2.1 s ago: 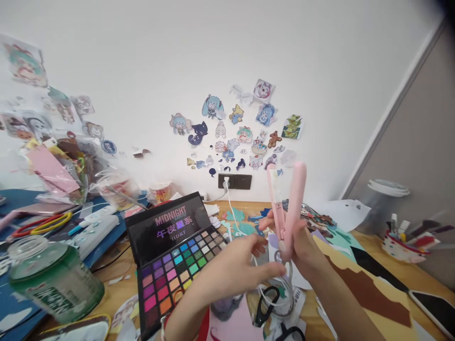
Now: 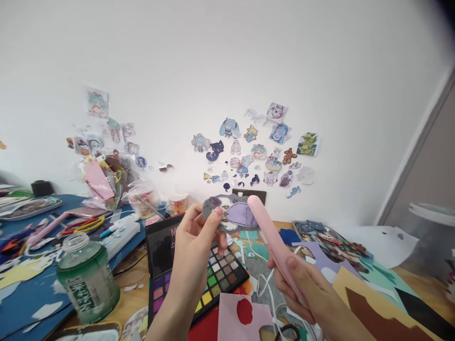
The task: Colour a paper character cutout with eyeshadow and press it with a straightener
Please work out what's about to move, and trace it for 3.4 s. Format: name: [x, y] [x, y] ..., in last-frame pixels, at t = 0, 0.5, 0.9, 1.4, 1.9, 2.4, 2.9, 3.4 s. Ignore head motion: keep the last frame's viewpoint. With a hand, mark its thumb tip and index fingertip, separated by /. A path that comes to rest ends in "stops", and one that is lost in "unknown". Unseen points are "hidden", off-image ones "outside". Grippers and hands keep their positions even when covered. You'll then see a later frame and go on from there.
grey and purple paper character cutout: [232, 213] [219, 222] [220, 225] [232, 249] [223, 248] [240, 211] [240, 222] [225, 230]
pink hair straightener: [277, 248] [272, 253] [271, 255] [268, 267] [269, 268] [284, 242] [280, 242] [272, 256]
left hand: [225, 207]/[215, 217] [235, 220]/[228, 203] [210, 218]/[211, 193] [231, 263]/[234, 233] [235, 259]/[237, 240] [242, 221]/[241, 223] [228, 222]/[229, 232] [241, 222]/[238, 216]
right hand: [285, 250]/[272, 271] [280, 274]/[275, 272] [283, 281]/[278, 263] [283, 294]/[282, 268] [282, 294]/[286, 273] [293, 259]/[281, 265] [295, 258]/[291, 281] [281, 274]/[288, 289]

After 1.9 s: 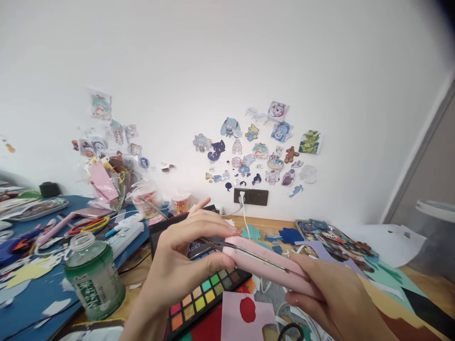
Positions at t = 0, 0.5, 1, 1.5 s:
grey and purple paper character cutout: [224, 245] [241, 210] [241, 220] [226, 228]
pink hair straightener: [272, 266] [287, 241] [282, 241] [274, 254]
left hand: [237, 257]/[239, 238] [244, 219]/[243, 222] [230, 220]/[231, 231] [243, 221]/[240, 214]
right hand: [285, 293]/[289, 271] [296, 258]/[284, 264] [298, 257]/[294, 279] [284, 272]/[290, 288]

